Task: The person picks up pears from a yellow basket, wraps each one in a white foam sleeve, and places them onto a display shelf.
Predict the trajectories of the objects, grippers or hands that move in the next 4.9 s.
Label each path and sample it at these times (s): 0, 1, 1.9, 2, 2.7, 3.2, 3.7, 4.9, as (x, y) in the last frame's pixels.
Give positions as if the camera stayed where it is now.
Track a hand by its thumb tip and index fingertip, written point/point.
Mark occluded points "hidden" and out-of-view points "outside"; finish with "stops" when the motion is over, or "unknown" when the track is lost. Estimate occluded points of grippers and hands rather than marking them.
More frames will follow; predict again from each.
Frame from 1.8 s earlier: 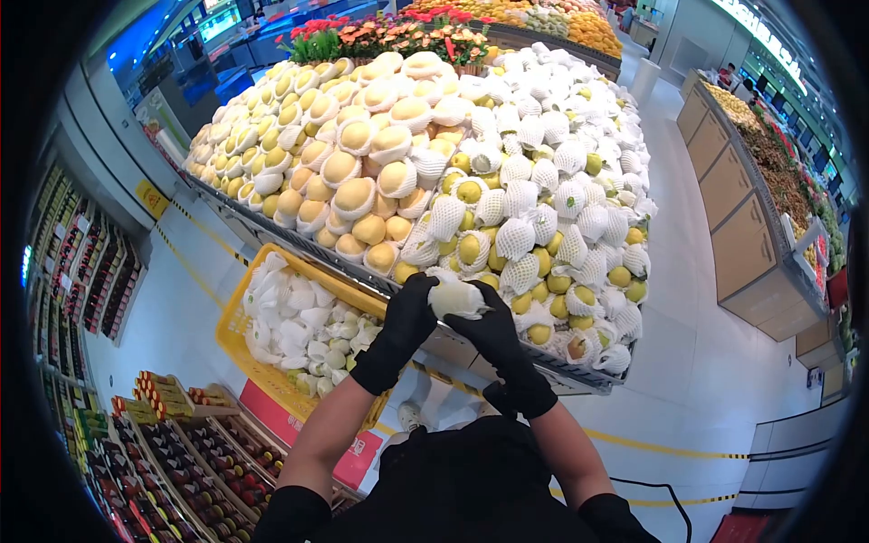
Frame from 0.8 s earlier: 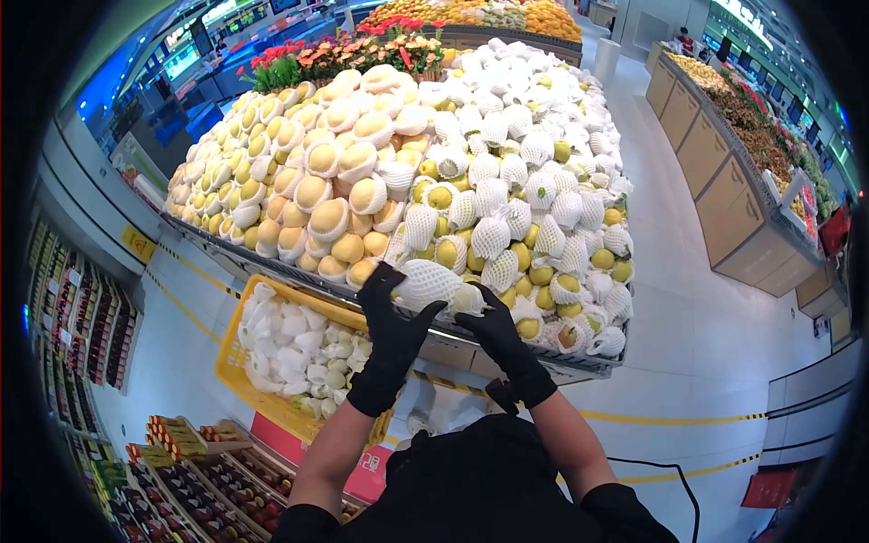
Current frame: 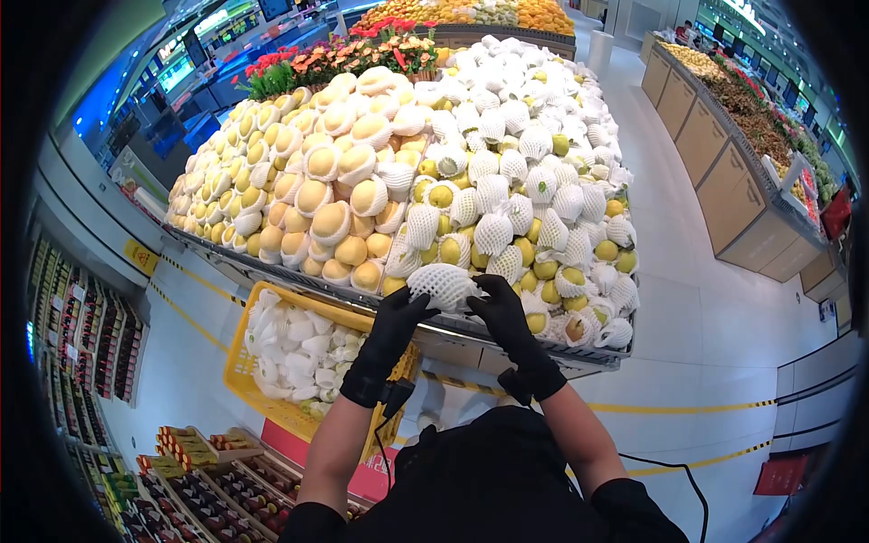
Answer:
green pear in thin white wrapper: (448, 288) (436, 300) (434, 308) (435, 308) (435, 296) (469, 292) (532, 301) (590, 215)
white foam net sleeve: (443, 286) (434, 300) (434, 308) (435, 308) (435, 296) (469, 292) (532, 301) (590, 215)
left hand: (424, 297)/(431, 285) (412, 301)/(413, 290) (423, 301)/(427, 286) (420, 299)/(426, 285) (453, 324)/(437, 279) (459, 308)/(453, 288) (519, 317)/(514, 291) (494, 255)/(490, 223)
right hand: (467, 301)/(474, 282) (461, 306)/(467, 305) (457, 312)/(461, 306) (457, 311)/(462, 307) (431, 316)/(434, 286) (465, 305)/(463, 294) (538, 299)/(525, 290) (592, 221)/(596, 214)

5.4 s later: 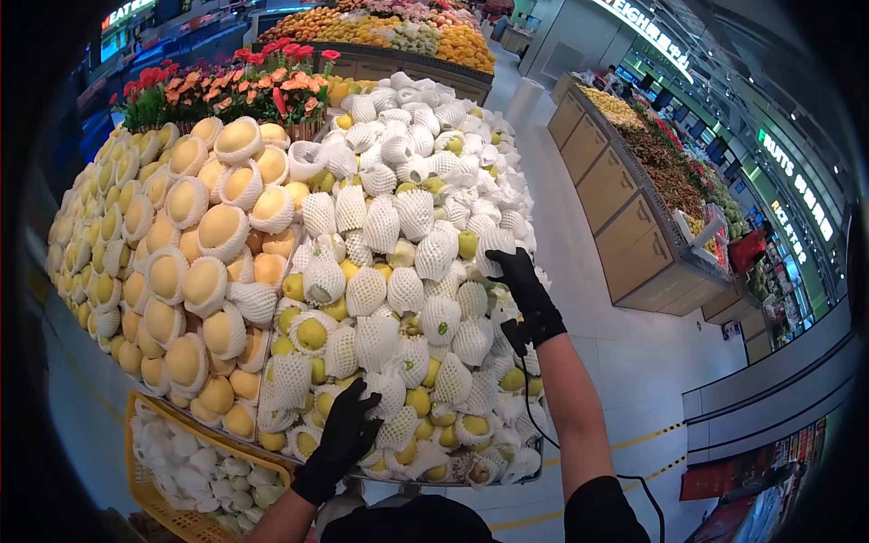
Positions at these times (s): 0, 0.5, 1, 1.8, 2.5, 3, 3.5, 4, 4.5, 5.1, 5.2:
green pear in thin white wrapper: (494, 251) (465, 210) (464, 215) (464, 215) (464, 215) (464, 215) hidden hidden hidden hidden hidden
white foam net sleeve: (494, 251) (465, 210) (464, 215) (464, 215) (464, 215) (464, 215) hidden hidden hidden hidden hidden
left hand: (379, 424)/(377, 399) (378, 420)/(377, 394) (377, 422)/(376, 394) (337, 432)/(331, 412) (343, 510)/(339, 499) outside outside outside (236, 527)/(223, 514) (246, 514)/(232, 498) (249, 515)/(234, 500)
right hand: (489, 252)/(492, 246) (458, 205)/(479, 205) (482, 232)/(488, 225) (488, 410)/(494, 421) (480, 493)/(486, 498) (478, 519)/(473, 517) (432, 530)/(424, 528) (366, 541)/(360, 537) (344, 540)/(338, 537) outside outside

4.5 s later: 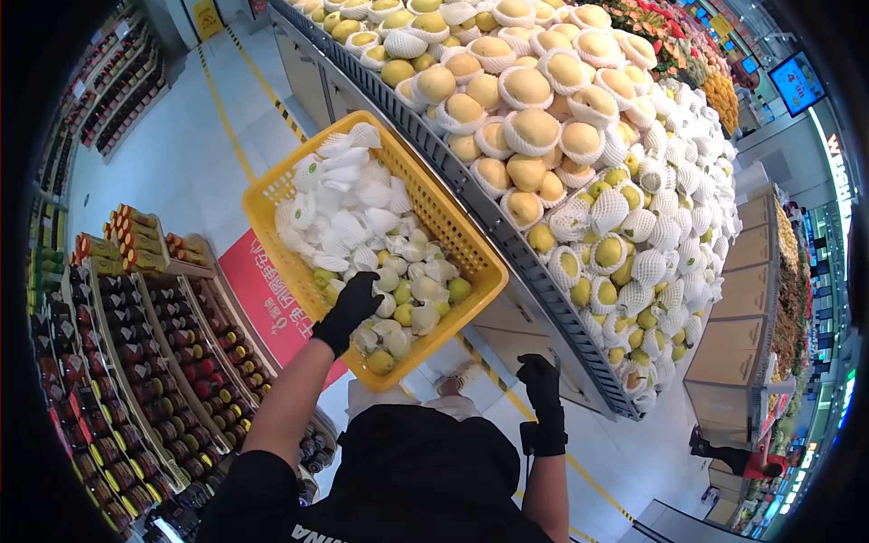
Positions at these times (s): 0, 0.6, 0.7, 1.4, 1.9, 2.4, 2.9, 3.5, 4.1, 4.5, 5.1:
green pear in thin white wrapper: hidden (389, 280) (391, 281) (423, 265) (469, 315) (495, 318) (503, 328) (513, 337) (522, 328) (567, 325) (663, 342)
white foam net sleeve: hidden hidden hidden hidden hidden hidden hidden hidden (341, 223) (418, 208) (614, 281)
left hand: (379, 298)/(377, 277) (388, 294)/(389, 270) (393, 297)/(392, 273) (428, 283)/(418, 245) (471, 343)/(471, 291) (389, 307)/(383, 289) (348, 241)/(335, 216) (351, 246)/(342, 225) (354, 236)/(343, 229) (393, 203)/(398, 208) (605, 276)/(600, 266)
right hand: (526, 368)/(520, 361) (528, 383)/(524, 375) (527, 383)/(523, 376) (496, 340)/(495, 328) (477, 314)/(464, 298) (504, 325)/(490, 307) (517, 337)/(499, 318) (525, 347)/(510, 330) (534, 338)/(517, 321) (579, 338)/(564, 314) (663, 362)/(666, 330)

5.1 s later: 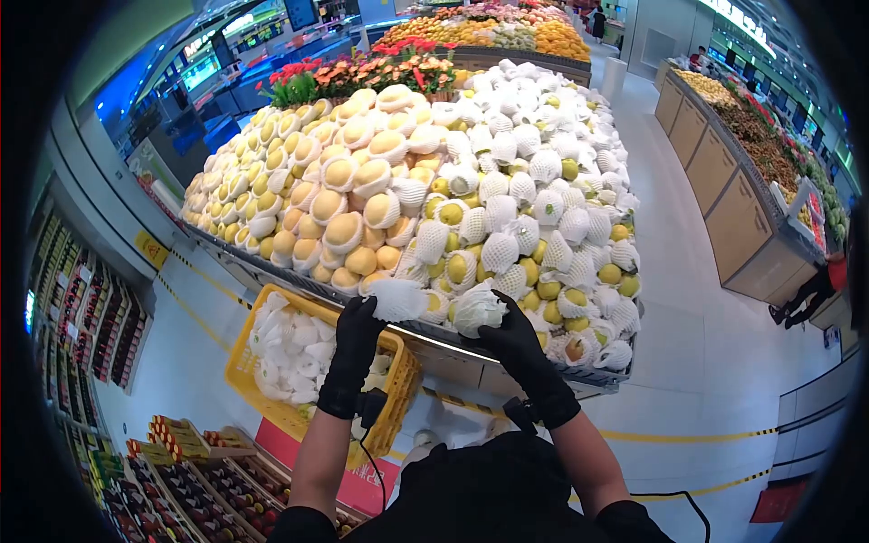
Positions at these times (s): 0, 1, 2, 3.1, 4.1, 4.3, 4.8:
green pear in thin white wrapper: (478, 311) (544, 306) (580, 299) (581, 302) (573, 284) (571, 284) (567, 288)
white foam net sleeve: (395, 299) (532, 307) (525, 306) (519, 301) (541, 288) (544, 292) (529, 291)
left hand: (374, 302)/(377, 297) (549, 336)/(541, 284) (529, 328)/(527, 288) (519, 314)/(516, 290) (524, 297)/(516, 287) (537, 302)/(531, 287) (506, 301)/(507, 291)
right hand: (480, 328)/(486, 297) (551, 314)/(539, 302) (584, 325)/(584, 281) (583, 329)/(583, 284) (569, 298)/(570, 277) (566, 301)/(566, 279) (559, 300)/(564, 284)

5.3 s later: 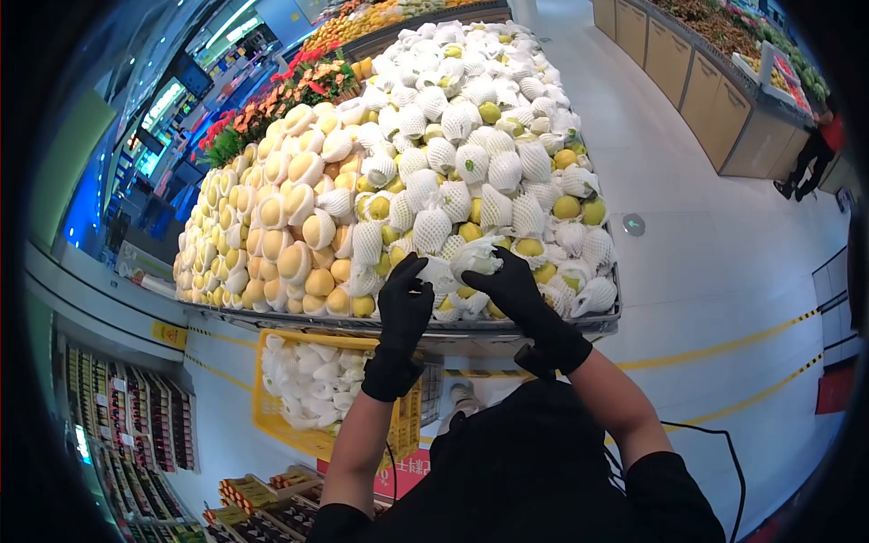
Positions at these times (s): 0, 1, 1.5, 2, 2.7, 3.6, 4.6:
green pear in thin white wrapper: (474, 259) (463, 272) (471, 272) (468, 270) (458, 300) (453, 298) (456, 310)
white foam net sleeve: (437, 274) (454, 271) (449, 275) (446, 272) (452, 302) (449, 298) (452, 310)
left hand: (428, 286)/(424, 262) (443, 297)/(450, 265) (438, 291)/(415, 269) (409, 281)/(407, 259) (453, 302)/(460, 281) (459, 317)/(457, 288) (467, 329)/(464, 294)
right hand: (467, 277)/(473, 258) (457, 295)/(471, 256) (468, 292)/(469, 269) (474, 285)/(482, 253) (488, 283)/(486, 282) (489, 291)/(487, 289) (483, 300)/(481, 298)

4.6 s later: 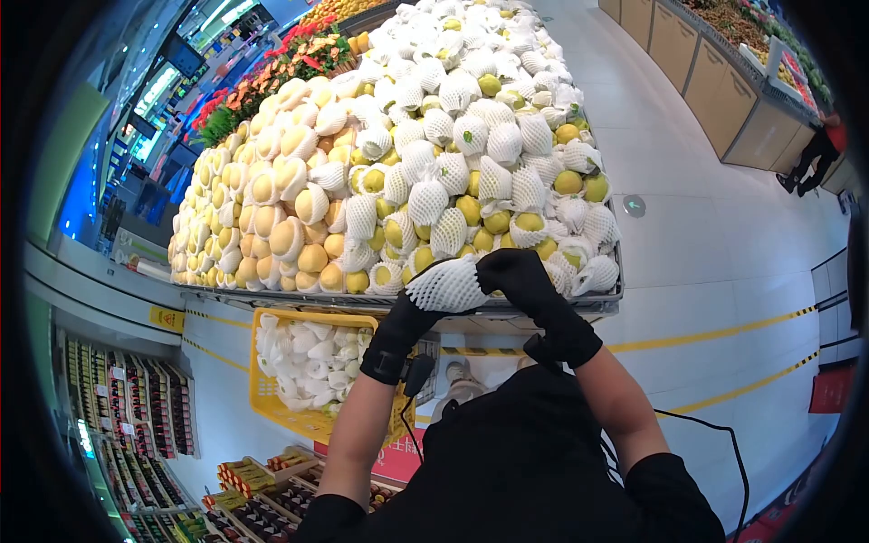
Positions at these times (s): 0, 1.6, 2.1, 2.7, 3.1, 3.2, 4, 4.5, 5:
green pear in thin white wrapper: (452, 285) (482, 277) (474, 268) (476, 268) (500, 260) (509, 258) (503, 266) (567, 202) (560, 206)
white foam net sleeve: (448, 285) (480, 277) (474, 268) (476, 268) (500, 260) (509, 258) (503, 266) (567, 202) (560, 206)
left hand: (463, 305)/(461, 269) (473, 279)/(482, 257) (447, 261)/(475, 254) (471, 281)/(464, 253) (490, 277)/(469, 239) (478, 266)/(467, 237) (507, 296)/(490, 256) (460, 296)/(449, 268) (424, 292)/(415, 274)
right hand: (481, 276)/(478, 273) (512, 257)/(509, 256) (486, 274)/(484, 267) (489, 275)/(482, 267) (517, 254)/(498, 244) (528, 253)/(508, 242) (498, 272)/(502, 246) (558, 200)/(579, 197) (559, 204)/(577, 202)

